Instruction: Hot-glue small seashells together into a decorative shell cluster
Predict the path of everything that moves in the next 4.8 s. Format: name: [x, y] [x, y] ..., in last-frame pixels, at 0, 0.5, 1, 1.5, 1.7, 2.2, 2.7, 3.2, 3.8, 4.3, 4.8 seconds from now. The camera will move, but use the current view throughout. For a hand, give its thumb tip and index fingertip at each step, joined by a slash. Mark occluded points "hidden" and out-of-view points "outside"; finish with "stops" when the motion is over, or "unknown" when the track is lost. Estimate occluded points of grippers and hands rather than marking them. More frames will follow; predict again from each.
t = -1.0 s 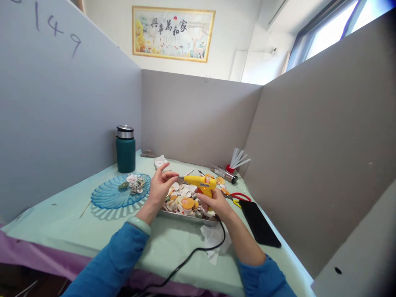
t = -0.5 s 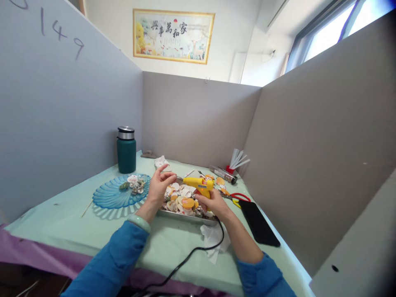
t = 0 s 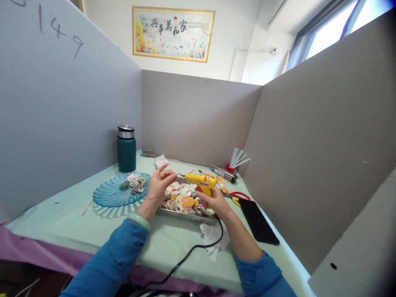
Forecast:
yellow hot glue gun: [202, 181] [201, 181] [201, 181] [201, 182] [201, 182] [201, 182] [201, 182] [197, 188] [194, 191] stops
right hand: [196, 192]/[196, 191] [195, 192]/[195, 192] [195, 192]/[195, 192] [194, 193]/[195, 193] [194, 193]/[194, 193] [194, 193]/[195, 193] [195, 193]/[195, 193] [195, 195]/[195, 193] [199, 200]/[194, 192] stops

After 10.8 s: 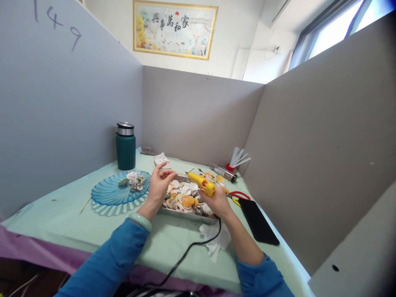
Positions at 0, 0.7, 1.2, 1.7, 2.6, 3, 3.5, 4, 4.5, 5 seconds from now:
yellow hot glue gun: [204, 183] [207, 195] [217, 202] stops
small pale seashell: [177, 174] [174, 173] [175, 174] [171, 172] [168, 170] [176, 172] [181, 176] stops
small green seashell: hidden hidden hidden hidden [172, 183] [189, 175] [187, 177] stops
left hand: [176, 173]/[167, 164] [174, 172]/[166, 165] [175, 173]/[167, 165] [171, 171]/[162, 163] [167, 169]/[158, 163] [174, 172]/[167, 162] [180, 177]/[175, 166] stops
right hand: [200, 190]/[201, 190] [207, 200]/[213, 198] [194, 190]/[195, 193] [186, 185]/[183, 186] [175, 189]/[173, 187] [189, 179]/[188, 175] [191, 178]/[189, 174] [189, 180]/[185, 175] [188, 182]/[185, 178] [187, 181]/[185, 178]

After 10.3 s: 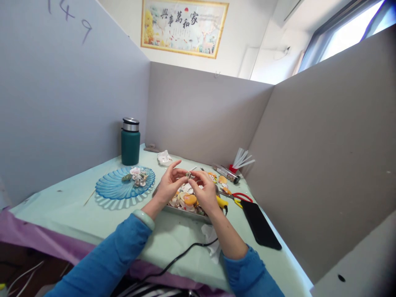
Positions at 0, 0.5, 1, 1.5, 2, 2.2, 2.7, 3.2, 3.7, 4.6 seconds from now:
right hand: [190, 179]/[189, 173] [189, 180]/[191, 169] [190, 182]/[188, 176] [191, 181]/[188, 176] [190, 181]/[187, 178] [191, 182]/[187, 177] [191, 181]/[187, 178] [190, 182]/[186, 182] [187, 185]/[185, 176] [186, 187]/[183, 178]

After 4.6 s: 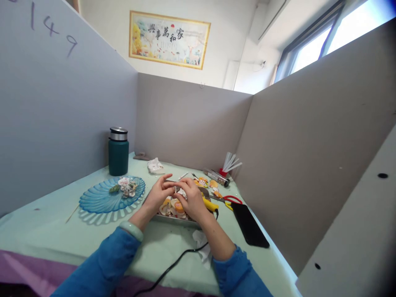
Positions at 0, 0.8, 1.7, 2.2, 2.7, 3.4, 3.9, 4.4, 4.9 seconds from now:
right hand: [176, 194]/[173, 185] [178, 191]/[175, 183] [176, 191]/[174, 184] [176, 192]/[176, 181] [179, 190]/[177, 184] [184, 185]/[180, 186] stops

